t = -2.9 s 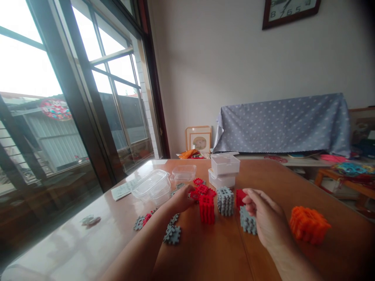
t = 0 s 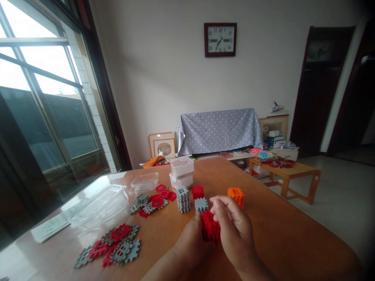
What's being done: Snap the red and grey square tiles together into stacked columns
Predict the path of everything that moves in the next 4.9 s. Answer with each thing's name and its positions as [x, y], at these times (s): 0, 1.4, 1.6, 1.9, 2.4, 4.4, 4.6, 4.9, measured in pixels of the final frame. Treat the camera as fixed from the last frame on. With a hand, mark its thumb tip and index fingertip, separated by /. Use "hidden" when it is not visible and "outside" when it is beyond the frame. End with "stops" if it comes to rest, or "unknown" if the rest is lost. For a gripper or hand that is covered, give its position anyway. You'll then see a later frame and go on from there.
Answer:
tall stack of red tiles: [210, 226] hidden hidden [226, 211] stops
bunch of loose red tiles: [162, 196] [162, 196] [162, 196] [162, 196] [162, 196] [162, 196] [167, 195] [170, 198]

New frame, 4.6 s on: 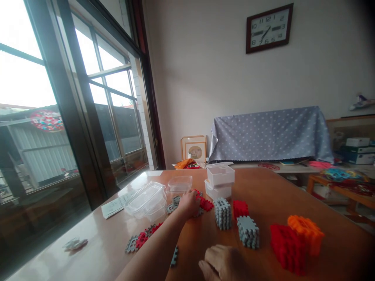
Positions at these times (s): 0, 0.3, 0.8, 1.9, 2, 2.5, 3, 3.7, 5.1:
bunch of loose red tiles: [204, 202] [207, 205] [204, 226] [198, 249] stops
bunch of loose grey tiles: [173, 205] [173, 205] [173, 205] [180, 208] [182, 209] [184, 228] [188, 228] stops
solid grey square tile: hidden hidden [197, 196] [197, 196] [197, 196] [197, 196] [198, 194] [184, 207] [184, 207]
left hand: [200, 198]/[200, 198] [209, 202]/[204, 199] [207, 226]/[204, 218] [187, 207]/[187, 203] [187, 210]/[187, 206] [190, 204]/[186, 216] [200, 199]/[199, 200] [199, 221]/[199, 223] [183, 225]/[185, 226]
right hand: [202, 260]/[212, 271] [207, 254]/[212, 265] [211, 257]/[216, 270] [210, 255]/[215, 268] [211, 255]/[215, 269] [211, 255]/[216, 269] [211, 253]/[215, 265] [212, 258]/[216, 270] [209, 264]/[205, 263]

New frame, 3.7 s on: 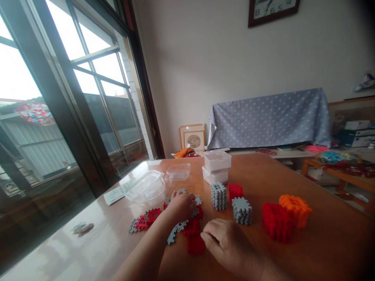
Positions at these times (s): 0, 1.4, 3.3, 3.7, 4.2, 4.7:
grey lattice square tile: hidden [181, 207] [214, 184] [217, 184] stops
left hand: [195, 203]/[196, 205] [180, 208]/[182, 208] [212, 191]/[208, 183] [216, 193]/[212, 184] [218, 195]/[212, 181] [217, 195]/[214, 181]
right hand: [206, 234]/[209, 244] [203, 239]/[200, 238] unknown

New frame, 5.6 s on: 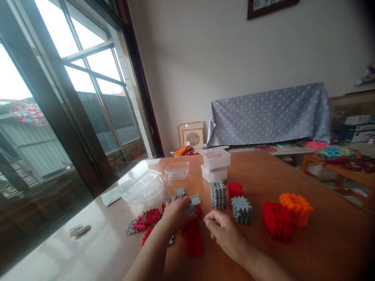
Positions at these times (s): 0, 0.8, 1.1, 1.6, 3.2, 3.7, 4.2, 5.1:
solid grey square tile: [191, 209] [205, 204] [206, 223] [203, 212] [236, 201] [236, 201] [236, 201] hidden
solid grey square tile: [195, 200] [195, 200] [195, 200] [195, 200] [195, 200] [195, 200] [188, 198] [192, 200]
left hand: [193, 216]/[191, 205] [202, 201]/[202, 196] [209, 211]/[206, 202] [203, 206]/[198, 198] [187, 193]/[187, 192] [177, 191]/[178, 188] [180, 188]/[179, 188] [190, 197]/[187, 193]
right hand: [207, 220]/[206, 227] [209, 210]/[215, 196] [207, 213]/[209, 200] [204, 219]/[207, 199] [239, 204]/[231, 201] [185, 208]/[189, 204] [188, 205]/[190, 196] [201, 209]/[195, 196]

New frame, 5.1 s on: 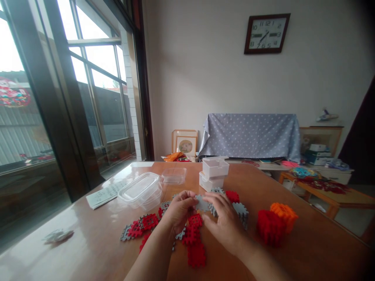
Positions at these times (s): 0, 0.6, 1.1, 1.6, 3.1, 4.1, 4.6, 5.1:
solid grey square tile: [202, 204] [219, 203] [240, 204] stops
red lattice square tile: [196, 220] [196, 220] [196, 220] [196, 220] [203, 208] [208, 200] [214, 205] [216, 203]
left hand: [199, 201]/[195, 197] [208, 204]/[204, 201] [202, 196]/[198, 198] [198, 201]/[195, 201] [204, 202]/[204, 206] [206, 207]/[200, 202] [216, 214]/[210, 204] [215, 215]/[213, 200]
right hand: [209, 213]/[204, 200] [223, 211]/[217, 198] [244, 209]/[239, 204] [240, 195]/[237, 198] [210, 224]/[210, 210] [216, 210]/[212, 207] [222, 205]/[219, 206] [230, 198]/[225, 199]

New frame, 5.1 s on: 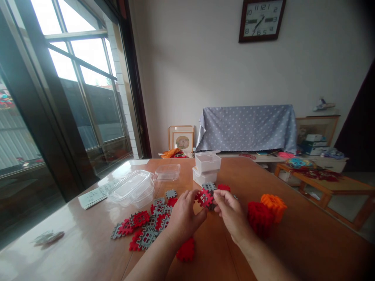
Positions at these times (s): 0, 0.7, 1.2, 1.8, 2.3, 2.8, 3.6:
red lattice square tile: [204, 198] [248, 213] [267, 204] [259, 206] stops
left hand: [203, 210]/[201, 195] [255, 230]/[247, 217] [244, 227]/[243, 214] [248, 235]/[252, 226] [204, 191]/[201, 186] unknown
right hand: [216, 193]/[213, 193] [264, 221]/[260, 216] [281, 207]/[279, 203] [274, 203]/[274, 202] [222, 224]/[219, 211] [206, 223]/[204, 223] [202, 225]/[201, 227]

